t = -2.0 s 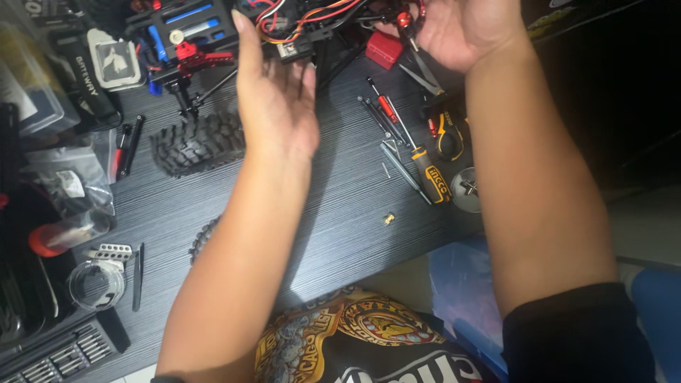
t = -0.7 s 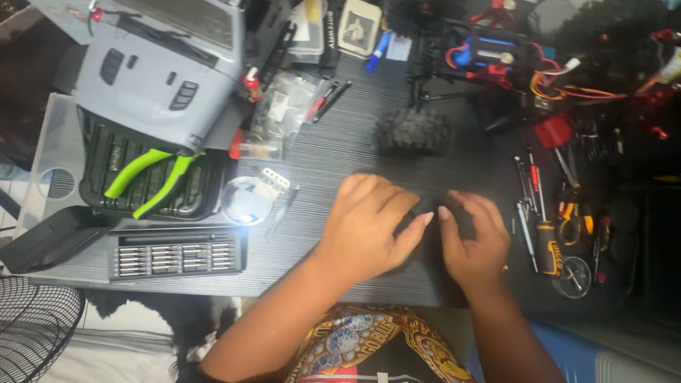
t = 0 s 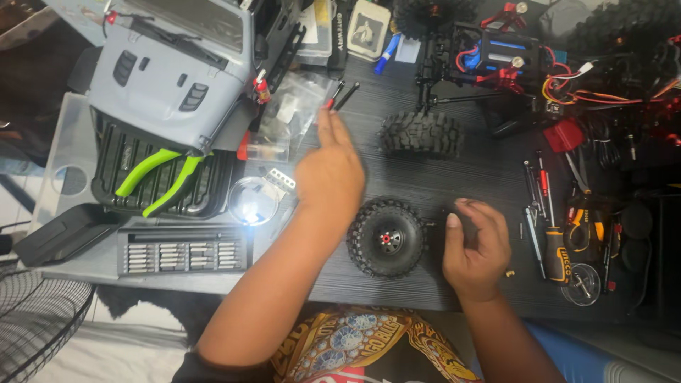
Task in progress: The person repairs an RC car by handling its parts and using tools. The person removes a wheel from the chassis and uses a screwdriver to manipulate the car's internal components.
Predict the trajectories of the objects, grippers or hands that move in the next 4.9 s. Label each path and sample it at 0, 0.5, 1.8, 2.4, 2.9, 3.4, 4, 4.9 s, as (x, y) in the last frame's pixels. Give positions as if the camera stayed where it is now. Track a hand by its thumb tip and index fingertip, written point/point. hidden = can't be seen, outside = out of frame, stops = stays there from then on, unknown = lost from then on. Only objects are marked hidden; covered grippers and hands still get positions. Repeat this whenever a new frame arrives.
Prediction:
clear plastic parts bag: (293, 104) (307, 112) (319, 114) (314, 66) (302, 92) (280, 111) stops
small rectangular tin with window lid: (368, 30) (368, 30) (368, 30) (368, 30) (368, 30) (368, 30) (368, 14) (376, 15)
left hand: (340, 158)/(325, 114) (345, 165)/(345, 130) (324, 146)/(319, 139) (299, 110)/(301, 92) (324, 128)/(324, 109) (342, 102)/(340, 91) (367, 67)/(378, 41) (365, 46)/(366, 47)

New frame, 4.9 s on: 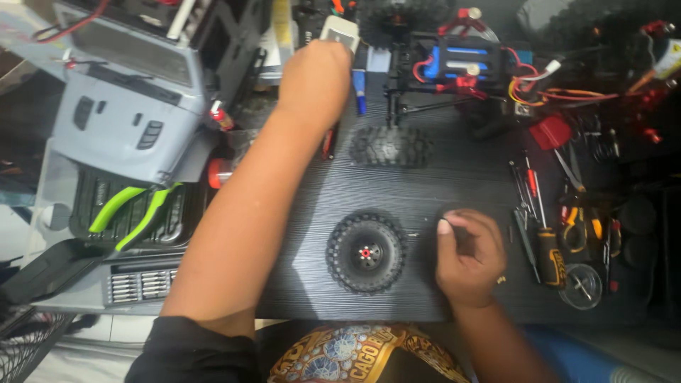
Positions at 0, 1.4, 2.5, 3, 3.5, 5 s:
loose wheel with red hub: (366, 252) (378, 260) (356, 226) stops
small rectangular tin with window lid: (339, 37) hidden hidden hidden hidden (352, 75)
orange and black screwdriver: (549, 249) (549, 249) (549, 249) (549, 249) (549, 249) (553, 268)
small brass hex hub: (501, 280) (501, 280) (501, 280) (500, 291) (495, 300) (460, 277)
left hand: (333, 68)/(335, 69) (395, 308)/(365, 224) (379, 254)/(362, 212) (436, 289)/(431, 285) (424, 281)/(410, 283) (421, 283)/(407, 285)
right hand: (444, 225)/(451, 218) (420, 257)/(425, 246) (435, 254)/(444, 244) (506, 311)/(514, 284) (509, 301)/(501, 294) (545, 282)/(576, 276)

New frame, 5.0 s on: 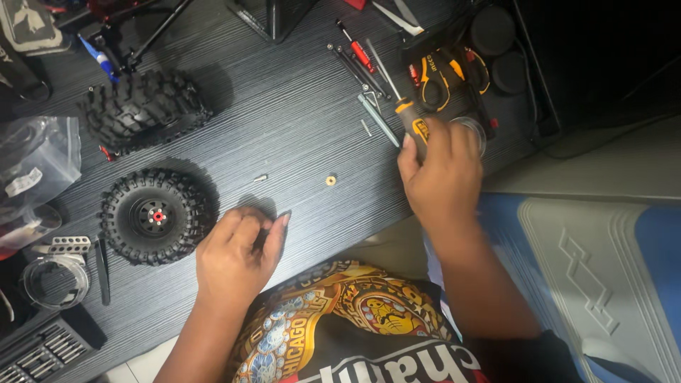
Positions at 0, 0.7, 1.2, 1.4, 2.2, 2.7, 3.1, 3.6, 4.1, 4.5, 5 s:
orange and black screwdriver: (412, 119) (278, 202) (266, 218) (261, 229) (266, 218) (269, 219) (272, 218) (268, 218) (270, 215) (273, 205) (258, 209)
clear round dish with cross wrench: (471, 134) (471, 134) (460, 143) (450, 146) (284, 132) (281, 125) stops
black link rods: (356, 69) (356, 69) (356, 69) (356, 69) (356, 69) (340, 58) (323, 73) hidden hidden hidden (307, 90)
left hand: (282, 217)/(262, 231) (287, 184)/(293, 179) (281, 201)/(276, 183) (276, 211)/(273, 193) (277, 201)/(272, 190) (281, 201)/(276, 190) (283, 201)/(277, 189) (279, 201)/(274, 187) (280, 196)/(275, 185) (283, 190)/(278, 179) (268, 192)/(256, 189)
right hand: (405, 141)/(425, 118) (341, 235)/(356, 194) (448, 169)/(453, 160) (440, 174)/(439, 166) (293, 172)/(290, 164) (353, 81)/(360, 57) (342, 66)/(341, 28) (303, 57)/(308, 8) (305, 39)/outside (311, 59)/(310, 24) (313, 58)/(308, 47)

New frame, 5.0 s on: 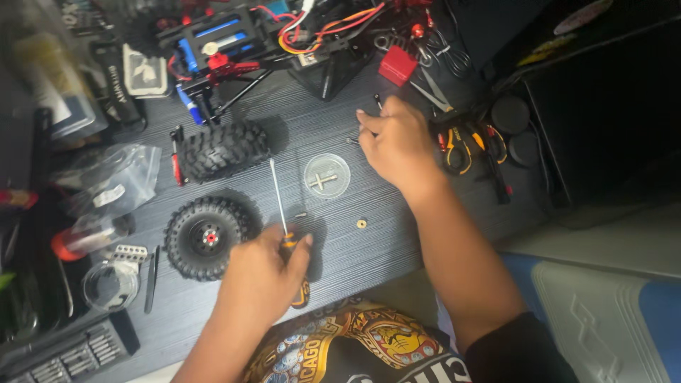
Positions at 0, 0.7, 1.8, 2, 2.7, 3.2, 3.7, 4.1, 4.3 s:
orange and black screwdriver: (292, 253) (263, 259) (293, 172) (302, 180) (426, 216) (382, 224) stops
left hand: (306, 240)/(293, 234) (287, 242)/(266, 245) (303, 177)/(294, 143) (305, 176)/(299, 166) (449, 168)/(430, 150) (428, 172)/(426, 180) (360, 186)/(372, 193) (320, 163)/(334, 156) (300, 160)/(322, 159)
right hand: (361, 125)/(358, 116) (362, 117)/(367, 116) (382, 172)/(381, 174) (401, 181)/(399, 179) (491, 159)/(491, 159) (446, 183)/(440, 178) (373, 194)/(377, 186) (335, 167)/(345, 160) (335, 113)/(354, 88)

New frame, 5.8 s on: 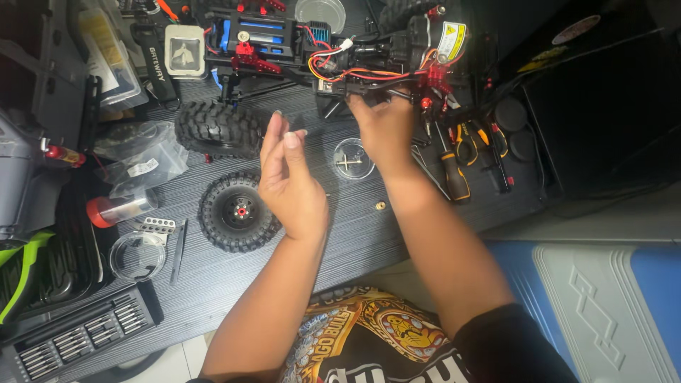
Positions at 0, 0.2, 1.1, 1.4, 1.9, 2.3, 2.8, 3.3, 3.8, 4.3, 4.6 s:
RC car chassis: (335, 59) (339, 65) (343, 68) (343, 69) (344, 62) (337, 57) (344, 49) (344, 52) (342, 54) (354, 68) (354, 68)
black car work stand: (346, 104) (349, 108) (380, 116) stops
left hand: (293, 140)/(304, 132) (296, 138)/(306, 129) (358, 118)/(356, 120) (363, 111)/(362, 115) (367, 103)/(371, 103) (375, 107)/(374, 115) (362, 107)/(358, 117) (359, 107)/(356, 119) (359, 129)/(350, 135) (394, 157)/(405, 172) (393, 166)/(408, 178)
right hand: (351, 96)/(366, 81) (353, 101)/(363, 90) (389, 136)/(401, 115) (520, 106)/(472, 83) (513, 59)/(467, 47) (513, 44)/(467, 38) (504, 58)/(459, 49) (496, 65)/(448, 55) (527, 75)/(447, 69) (423, 184)/(440, 170) (409, 193)/(421, 182)

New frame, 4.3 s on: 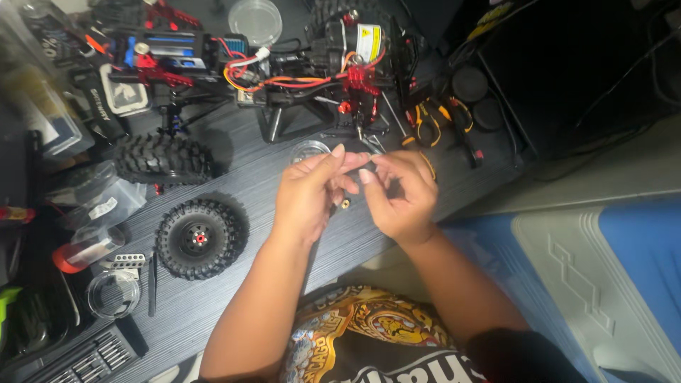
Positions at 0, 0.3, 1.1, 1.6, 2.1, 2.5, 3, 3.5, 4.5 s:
left hand: (337, 149)/(353, 161) (339, 158)/(359, 167) (339, 160)/(358, 168) (333, 157)/(354, 165) (337, 157)/(362, 161) (343, 160)/(360, 171) (345, 164)/(363, 166) (341, 158)/(359, 159) (243, 184)/(252, 183)
right hand: (370, 170)/(382, 154) (360, 182)/(366, 169) (350, 173)/(352, 165) (350, 171)/(349, 160) (356, 168)/(355, 159) (361, 165)/(360, 156) (358, 164)/(359, 157) (367, 161)/(362, 152) (295, 214)/(288, 205)

